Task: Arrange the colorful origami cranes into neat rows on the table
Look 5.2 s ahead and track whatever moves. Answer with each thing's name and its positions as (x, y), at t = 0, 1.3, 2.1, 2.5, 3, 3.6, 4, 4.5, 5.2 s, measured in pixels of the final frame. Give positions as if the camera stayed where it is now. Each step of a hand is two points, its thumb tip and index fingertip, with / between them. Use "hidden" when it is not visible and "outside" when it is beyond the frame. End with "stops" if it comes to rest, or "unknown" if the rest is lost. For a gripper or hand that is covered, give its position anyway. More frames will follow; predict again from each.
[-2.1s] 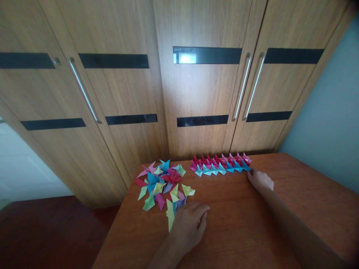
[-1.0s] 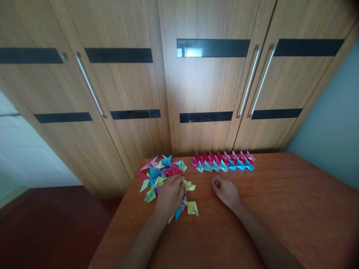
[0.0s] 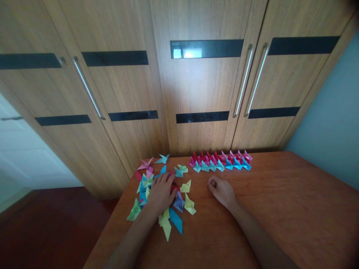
light green origami crane: (134, 212) (134, 212) (134, 212) (134, 212) (134, 209) (140, 210) (142, 201) (173, 188) (187, 187)
blue origami crane: (142, 190) (146, 184) (147, 182) (145, 184) (146, 186) (143, 186) stops
left hand: (174, 188)/(177, 173) (151, 199)/(154, 188) (143, 194)/(144, 186) (145, 199)/(147, 190) (145, 201)/(149, 191) (136, 215)/(142, 207) (137, 206)/(140, 201) (168, 191)/(172, 187) (182, 174)/(181, 174)

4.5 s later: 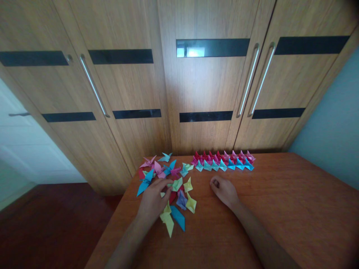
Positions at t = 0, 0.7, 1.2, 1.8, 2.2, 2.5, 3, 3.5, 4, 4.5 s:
pale blue origami crane: (183, 171) (187, 170) (189, 170) (203, 182) (243, 161) (262, 164) (258, 165) stops
light green origami crane: (177, 185) (190, 185) stops
left hand: (172, 187)/(176, 184) (185, 172)/(184, 172) (183, 170)/(186, 171) (195, 182)/(201, 180) (181, 192)/(188, 190) (179, 191)/(186, 189) (180, 192)/(187, 191) (180, 193)/(187, 191) (169, 183)/(172, 178) (179, 190)/(185, 182)
right hand: (214, 184)/(213, 186) (214, 183)/(212, 185) (213, 182)/(213, 184) (211, 183)/(209, 185) (248, 164)/(247, 167) (265, 168)/(268, 171) (259, 168)/(264, 171) (258, 168)/(263, 169) (244, 174)/(243, 174) (220, 184)/(220, 188)

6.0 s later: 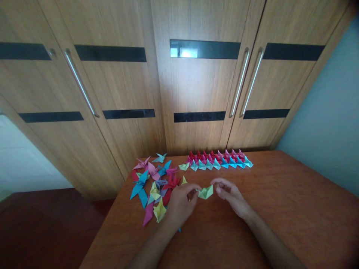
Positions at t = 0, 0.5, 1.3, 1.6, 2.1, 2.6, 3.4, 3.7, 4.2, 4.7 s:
light green origami crane: (205, 193) (217, 182) (256, 173) (254, 174) (252, 172) (248, 169) stops
light green origami crane: (184, 167) (184, 167) (184, 167) (184, 167) (184, 167) (184, 167) (185, 168) (185, 167) (185, 167) (208, 186)
left hand: (196, 193)/(203, 191) (199, 196)/(202, 182) (220, 230)/(230, 231) (219, 229)/(229, 230) (220, 229)/(230, 232) (220, 230)/(230, 232) (185, 171)/(190, 168) (180, 166)/(184, 165) (185, 169)/(183, 164) (200, 187)/(207, 184)
right hand: (216, 189)/(212, 185) (224, 184)/(225, 186) (260, 177)/(262, 180) (257, 178)/(260, 182) (255, 176)/(258, 179) (251, 172)/(254, 175) (225, 180)/(226, 184) (226, 179)/(226, 183) (226, 180)/(226, 183) (215, 189)/(213, 182)

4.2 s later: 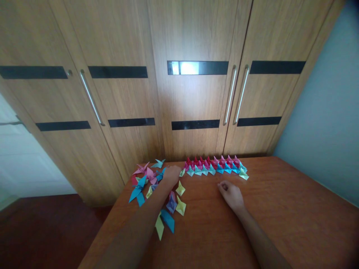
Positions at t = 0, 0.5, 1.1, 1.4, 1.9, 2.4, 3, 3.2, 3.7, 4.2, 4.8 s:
light green origami crane: (182, 173) (201, 190) (204, 189) (237, 172) (238, 177) stops
left hand: (181, 174)/(180, 169) (193, 190)/(200, 188) (190, 198)/(198, 195) (197, 213)/(208, 209) (201, 219)/(212, 217) (202, 222)/(213, 219) (188, 198)/(195, 194) (170, 183)/(174, 178) (147, 193)/(149, 189) (147, 194)/(148, 189) (138, 199)/(140, 193)
right hand: (220, 185)/(220, 188) (208, 193)/(206, 186) (211, 191)/(210, 193) (241, 177)/(241, 177) (241, 181)/(243, 185) (238, 179)/(241, 181) (219, 186)/(220, 190) stops

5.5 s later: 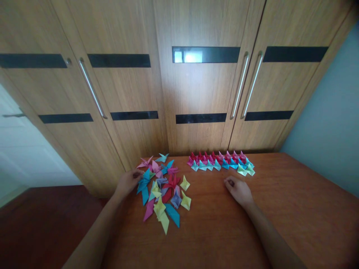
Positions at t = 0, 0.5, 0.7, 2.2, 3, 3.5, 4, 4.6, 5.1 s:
light green origami crane: (144, 166) (146, 161) (180, 177) (233, 173) (232, 169) stops
left hand: (142, 176)/(144, 175) (138, 164)/(138, 164) (170, 178)/(172, 176) (191, 204)/(198, 205) (190, 205)/(197, 205) (189, 205)/(197, 204) (176, 194)/(182, 190) (156, 212)/(160, 203) (176, 210)/(180, 203)
right hand: (226, 181)/(227, 185) (226, 182)/(225, 185) (222, 181)/(221, 185) (237, 177)/(239, 179) (235, 174)/(238, 175) (220, 180)/(222, 187) (214, 185)/(217, 191) stops

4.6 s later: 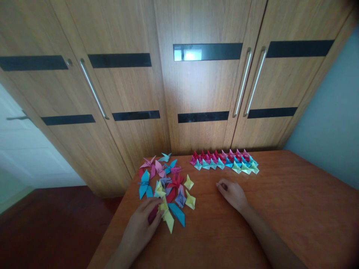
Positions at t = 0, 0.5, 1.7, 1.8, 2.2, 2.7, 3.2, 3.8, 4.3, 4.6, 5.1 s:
lavender origami crane: (181, 199) (182, 198) (203, 185) (202, 188) (204, 192) (232, 173) (228, 169) stops
left hand: (161, 211)/(165, 202) (181, 209)/(185, 202) (194, 185)/(200, 184) (194, 188)/(200, 186) (195, 192)/(201, 188) (192, 191)/(200, 187) (191, 192)/(199, 187) (192, 196)/(201, 189) (176, 183)/(181, 179) (165, 190)/(170, 182) (158, 216)/(158, 208)
right hand: (218, 184)/(220, 190) (218, 184)/(220, 190) (213, 189)/(211, 187) (212, 191)/(210, 187) (210, 192)/(209, 195) (236, 177)/(237, 178) (232, 173)/(234, 176) (230, 173)/(233, 176) (225, 181)/(226, 184) (219, 185)/(220, 189) (219, 186)/(220, 189)

